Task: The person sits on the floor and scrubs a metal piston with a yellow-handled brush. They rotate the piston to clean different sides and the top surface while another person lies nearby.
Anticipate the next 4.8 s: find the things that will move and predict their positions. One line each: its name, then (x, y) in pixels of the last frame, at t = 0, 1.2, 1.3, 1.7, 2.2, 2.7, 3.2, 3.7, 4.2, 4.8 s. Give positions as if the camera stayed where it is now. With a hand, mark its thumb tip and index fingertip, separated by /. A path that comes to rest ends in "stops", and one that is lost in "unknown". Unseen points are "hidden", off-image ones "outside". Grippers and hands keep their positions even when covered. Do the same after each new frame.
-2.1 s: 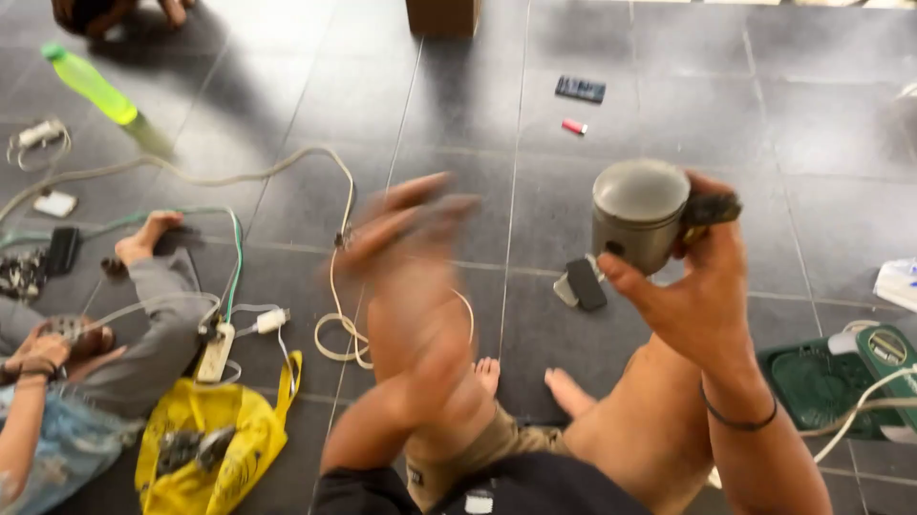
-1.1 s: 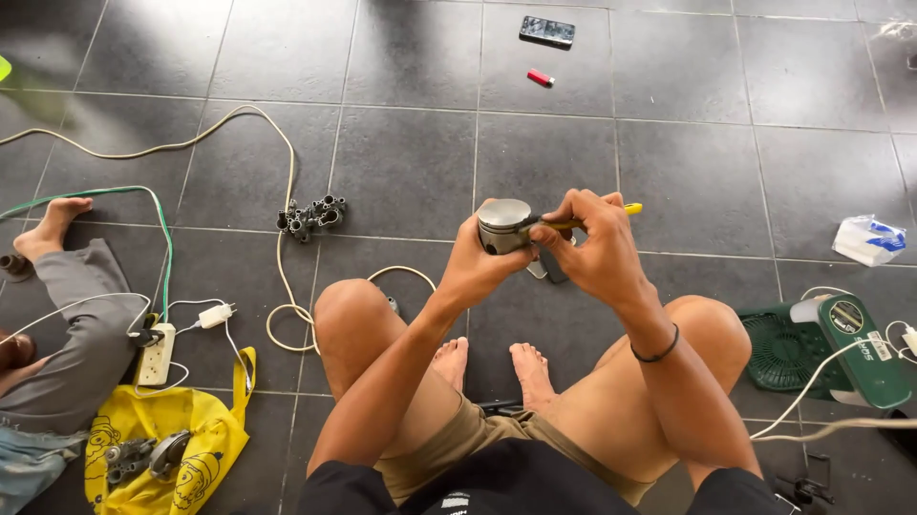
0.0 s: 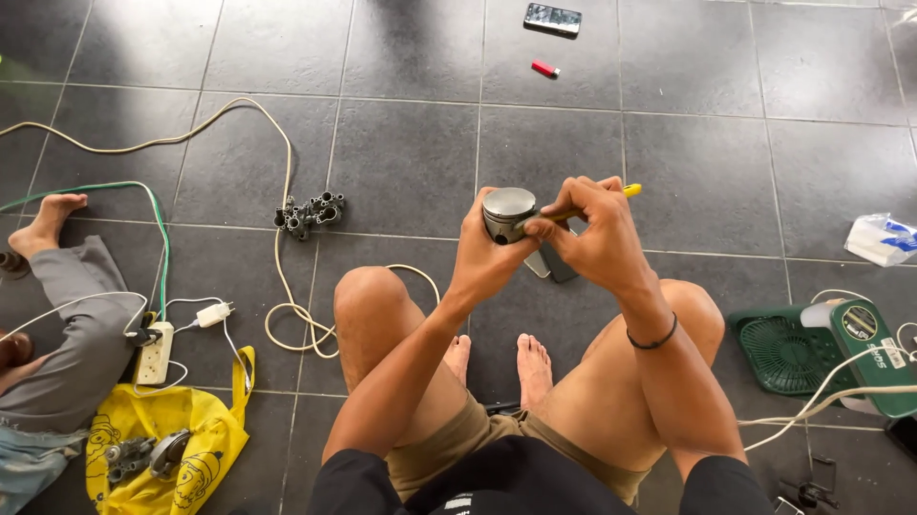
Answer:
metal piston: (509, 215) (500, 212) (502, 211) (501, 212) (501, 212) (506, 210) (498, 210) (494, 211) (500, 219) (510, 238)
yellow-handled brush: (580, 206) (582, 192) (587, 184) (582, 190) (587, 183) (590, 179) (576, 188) (567, 196) (577, 197) (587, 212)
left hand: (539, 237)/(522, 208) (529, 237)/(513, 203) (530, 237)/(516, 203) (536, 242)/(520, 215) (545, 245)/(530, 221) (546, 242)/(530, 217) (542, 239)/(526, 214) (529, 234)/(511, 208) (533, 241)/(514, 204) (534, 255)/(523, 214)
right hand: (521, 226)/(550, 219) (516, 223)/(544, 209) (533, 210)/(561, 196) (520, 218)/(549, 207) (531, 208)/(561, 195) (534, 205)/(563, 193) (515, 215)/(546, 205) (504, 226)/(538, 216) (520, 229)/(551, 215) (533, 221)/(563, 236)

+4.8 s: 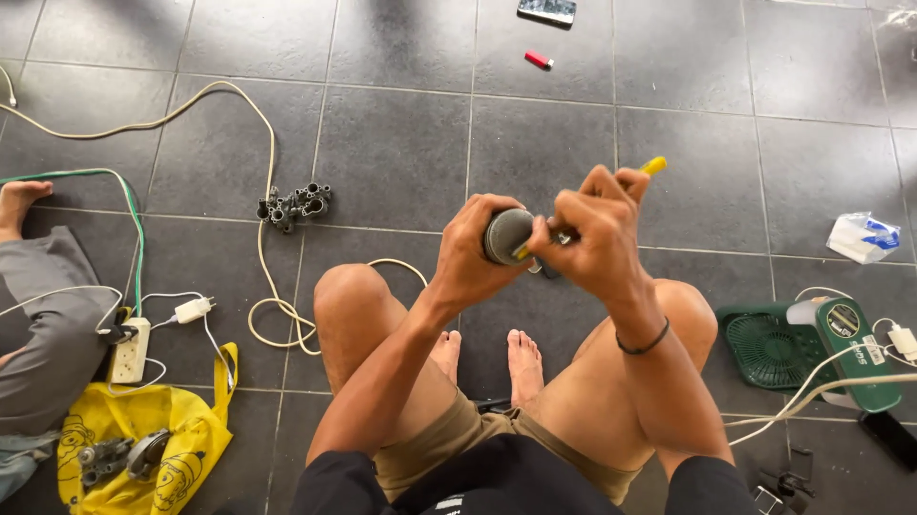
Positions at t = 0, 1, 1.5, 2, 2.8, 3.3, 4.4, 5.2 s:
metal piston: (509, 236) (526, 251) (530, 254) (524, 251) (514, 239) (512, 247) stops
yellow-handled brush: (589, 210) (605, 193) (609, 188) (603, 194) (585, 205) (576, 218) (584, 214) (598, 194)
left hand: (532, 254)/(523, 212) (525, 260)/(543, 218) (535, 270)/(543, 231) (528, 268)/(539, 226) (532, 250)/(534, 217) (526, 247)/(541, 225) (527, 259)/(539, 230) (522, 270)/(537, 229)
right hand: (533, 219)/(564, 235) (547, 202)/(578, 218) (556, 199)/(584, 212) (550, 204)/(577, 218) (538, 216)/(560, 229) (522, 230)/(549, 247) (528, 223)/(555, 240) (545, 201)/(574, 216)

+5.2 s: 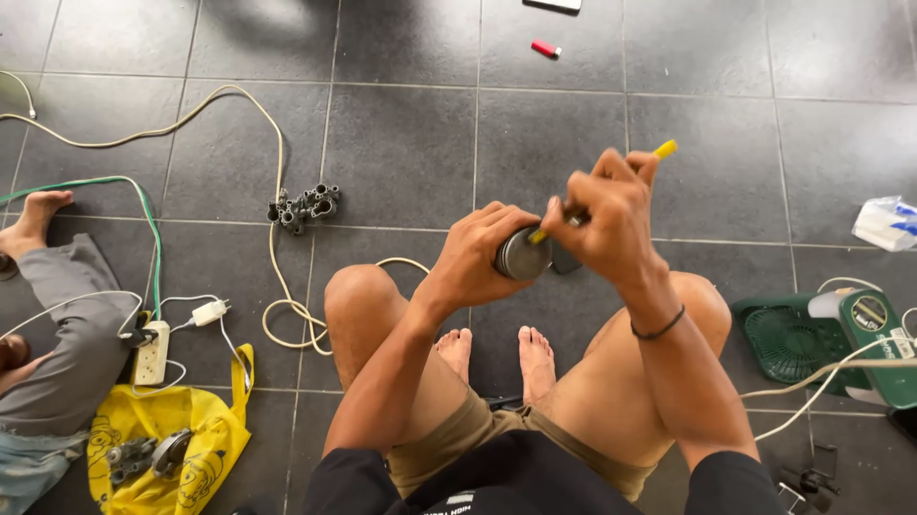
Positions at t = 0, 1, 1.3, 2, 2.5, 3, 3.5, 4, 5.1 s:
metal piston: (521, 253) (514, 259) (520, 251) (516, 247) (519, 242) (511, 243) (503, 244) (524, 250) (393, 299)
yellow-handled brush: (603, 193) (578, 220) (588, 217) (602, 202) (614, 193) (594, 209) (578, 224) (599, 207) (454, 239)
left hand: (528, 271)/(541, 230) (535, 275)/(538, 237) (531, 269)/(543, 227) (527, 272)/(540, 221) (532, 265)/(536, 220) (521, 268)/(535, 217) (523, 271)/(527, 219) (540, 280)/(537, 226) (422, 314)/(396, 271)
right hand: (549, 202)/(578, 217) (524, 232)/(554, 250) (532, 227)/(564, 245) (548, 207)/(580, 228) (569, 195)/(596, 223) (540, 213)/(572, 235) (524, 230)/(556, 253) (571, 207)/(595, 231) (412, 261)/(451, 287)

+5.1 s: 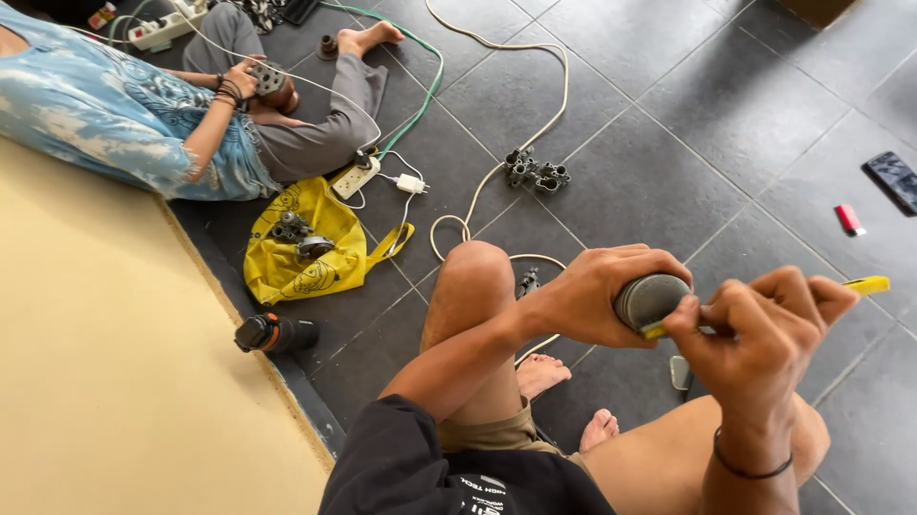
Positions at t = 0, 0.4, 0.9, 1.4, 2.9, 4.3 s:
metal piston: (652, 303) (654, 305) (659, 305) (660, 318) (794, 385) (792, 396)
yellow-handled brush: (764, 308) (793, 286) (790, 286) (766, 316) (884, 396) outside
left hand: (659, 333)/(684, 288) (654, 338)/(689, 283) (655, 338)/(689, 283) (675, 346)/(696, 307) (770, 411)/(837, 378) (764, 430)/(847, 412)
right hand: (697, 291)/(717, 337) (735, 274)/(751, 306) (724, 275)/(744, 308) (702, 299)/(715, 345) (851, 374)/(872, 406) (839, 400)/(858, 444)

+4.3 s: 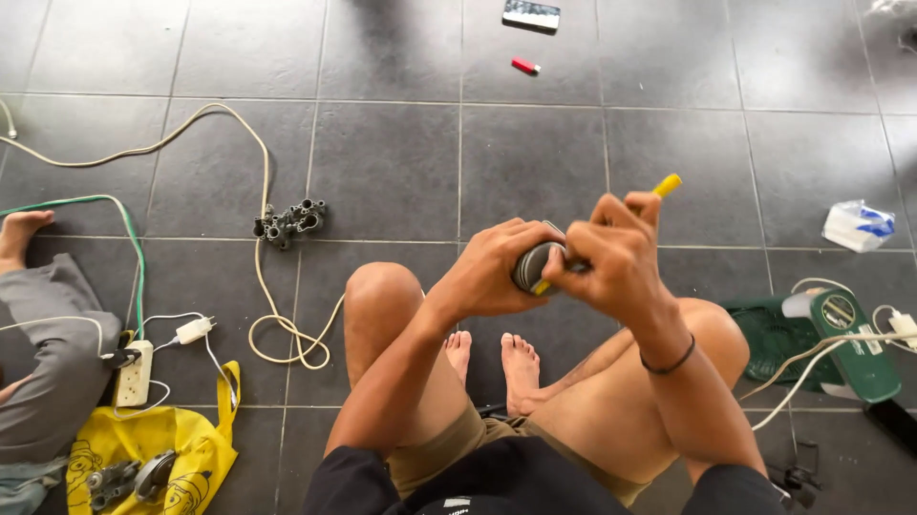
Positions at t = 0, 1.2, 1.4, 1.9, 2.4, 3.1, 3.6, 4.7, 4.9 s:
metal piston: (534, 266) (501, 269) (488, 269) (475, 273) (486, 267) (491, 265) (492, 267) (522, 280) (535, 276)
yellow-handled brush: (606, 235) (564, 195) (538, 225) (525, 225) (556, 199) (558, 203) (550, 219) (611, 207) (619, 211)
left hand: (543, 302)/(564, 249) (504, 297)/(512, 251) (502, 293)/(506, 247) (493, 302)/(492, 261) (492, 299)/(500, 254) (495, 297)/(504, 257) (500, 300)/(514, 257) (523, 311)/(543, 267) (531, 305)/(557, 254)
right hand: (553, 246)/(583, 267) (522, 206)/(552, 227) (492, 243)/(522, 259) (482, 246)/(511, 260) (518, 215)/(542, 231) (519, 219)/(543, 235) (513, 231)/(541, 256) (564, 219)/(591, 241) (573, 217)/(607, 241)

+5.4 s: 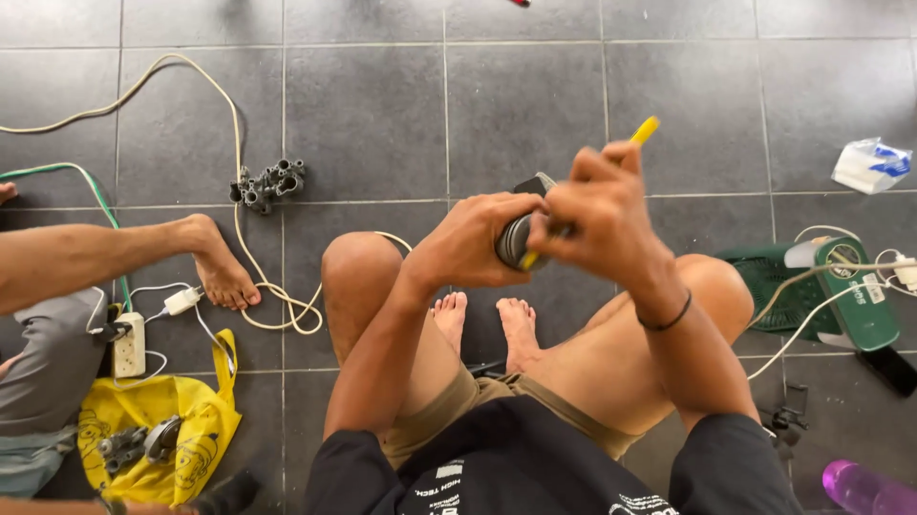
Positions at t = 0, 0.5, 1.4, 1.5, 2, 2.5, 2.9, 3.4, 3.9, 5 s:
yellow-handled brush: (589, 193) (575, 202) (571, 196) (601, 167) (583, 177) (564, 203) (587, 165) (563, 197) (558, 206) (578, 222)
left hand: (521, 275)/(553, 216) (529, 281)/(544, 231) (521, 277)/(540, 218) (517, 275)/(545, 210) (517, 276)/(539, 220) (514, 278)/(538, 221) (513, 278)/(538, 223) (517, 280)/(517, 245) (514, 285)/(529, 239) (514, 276)/(522, 264)
right hand: (534, 207)/(568, 227) (522, 224)/(555, 243) (519, 216)/(549, 229) (547, 180)/(583, 198) (525, 197)/(560, 208) (511, 225)/(545, 240) (534, 184)/(567, 194) (506, 223)/(542, 229) (501, 232)/(531, 238) (522, 240)/(543, 254)

